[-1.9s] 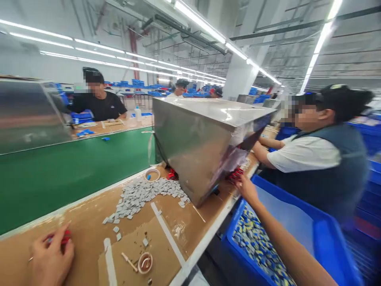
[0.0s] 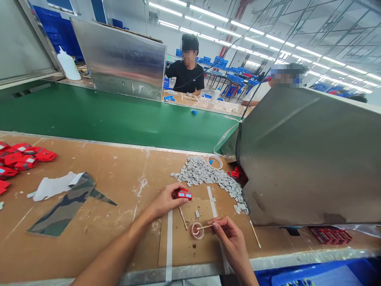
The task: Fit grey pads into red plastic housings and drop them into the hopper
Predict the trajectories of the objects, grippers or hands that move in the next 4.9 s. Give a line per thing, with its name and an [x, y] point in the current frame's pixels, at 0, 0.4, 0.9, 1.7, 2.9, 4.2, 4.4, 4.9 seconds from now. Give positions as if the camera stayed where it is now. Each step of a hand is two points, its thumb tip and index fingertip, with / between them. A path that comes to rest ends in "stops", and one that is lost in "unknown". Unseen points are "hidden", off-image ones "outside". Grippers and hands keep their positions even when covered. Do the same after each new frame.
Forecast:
thin wooden glue stick: [204, 227] [211, 203] [193, 185] [191, 186] [203, 227] stops
small grey pad: hidden hidden hidden hidden [202, 184] [195, 188] [193, 190] [191, 189]
left hand: [188, 200]/[188, 194] [185, 194]/[186, 188] [184, 192]/[186, 190] [183, 193]/[185, 191] [184, 192]/[185, 188] [189, 198]/[189, 190] stops
right hand: [213, 222]/[211, 228] [220, 197]/[221, 204] [198, 183]/[199, 187] [195, 182]/[196, 187] [204, 182]/[200, 182] [195, 187]/[195, 188] [193, 189]/[193, 191] [191, 188]/[191, 192]

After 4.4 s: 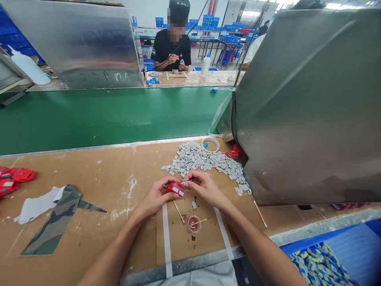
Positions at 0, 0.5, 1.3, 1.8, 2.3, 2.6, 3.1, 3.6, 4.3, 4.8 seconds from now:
red plastic housing: [177, 189] [176, 188] [175, 189] [176, 189] [176, 189] [175, 193] [174, 184] [178, 182] stops
left hand: [180, 194]/[179, 184] [178, 192]/[180, 182] [176, 192]/[178, 184] [177, 191]/[180, 183] [174, 189]/[180, 182] [172, 191]/[181, 186] [173, 188]/[173, 179] [174, 183]/[175, 184] stops
right hand: [182, 183]/[184, 185] [181, 182]/[182, 186] [181, 184]/[182, 189] [182, 185]/[180, 189] [179, 186]/[179, 188] [178, 189]/[182, 193] [177, 191]/[172, 184] [174, 189]/[170, 180] [176, 186]/[171, 177] [177, 187]/[174, 178]

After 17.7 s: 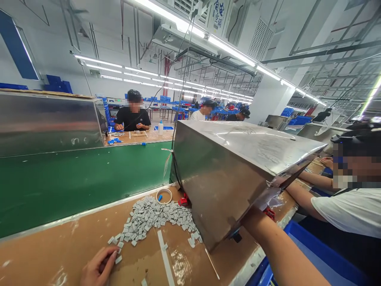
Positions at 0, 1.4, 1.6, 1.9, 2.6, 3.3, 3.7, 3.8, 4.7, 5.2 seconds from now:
thin wooden glue stick: hidden outside outside outside outside outside outside outside outside [140, 257]
bunch of red plastic housings: hidden outside [104, 246] [89, 252] [94, 249] stops
red plastic housing: hidden hidden hidden hidden [62, 262] [114, 264] [120, 273] [123, 276] [129, 271] [132, 273]
left hand: [119, 253]/[119, 253] [96, 251]/[104, 249] [76, 249]/[88, 247] [80, 248]/[89, 241] [69, 261]/[76, 252] [123, 266]/[123, 253] [131, 277]/[132, 259] [132, 279]/[134, 259] [132, 277]/[135, 264] [134, 277]/[137, 264]

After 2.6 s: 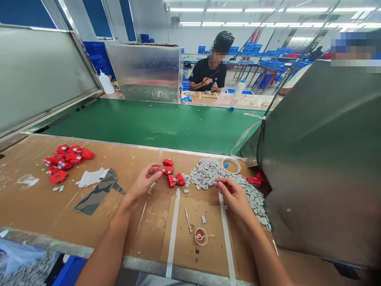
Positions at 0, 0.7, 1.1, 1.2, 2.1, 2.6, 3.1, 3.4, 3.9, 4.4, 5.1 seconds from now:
thin wooden glue stick: [207, 236] [207, 236] [204, 233] [204, 233] [204, 231] [206, 198] [202, 199] [201, 199] [204, 233] stops
red plastic housing: [159, 170] [187, 191] [190, 198] [191, 201] [194, 201] [196, 203] [196, 204] [196, 203] [195, 202] [188, 191] [191, 197]
left hand: [163, 172]/[164, 168] [195, 196]/[192, 188] [199, 206]/[198, 195] [198, 208]/[199, 196] [197, 206]/[199, 199] [198, 207]/[200, 200] [197, 207]/[201, 201] [198, 207]/[200, 201] [197, 207]/[199, 202] [194, 194]/[191, 190] [195, 203]/[195, 195]
right hand: [218, 182]/[214, 181] [217, 252]/[205, 232] [204, 233]/[201, 238] [203, 229]/[200, 236] [204, 225]/[210, 231] [211, 196]/[212, 201] [205, 198]/[206, 203] [204, 198]/[206, 204] [201, 232]/[202, 241] [200, 188]/[197, 190] [202, 191]/[201, 192]

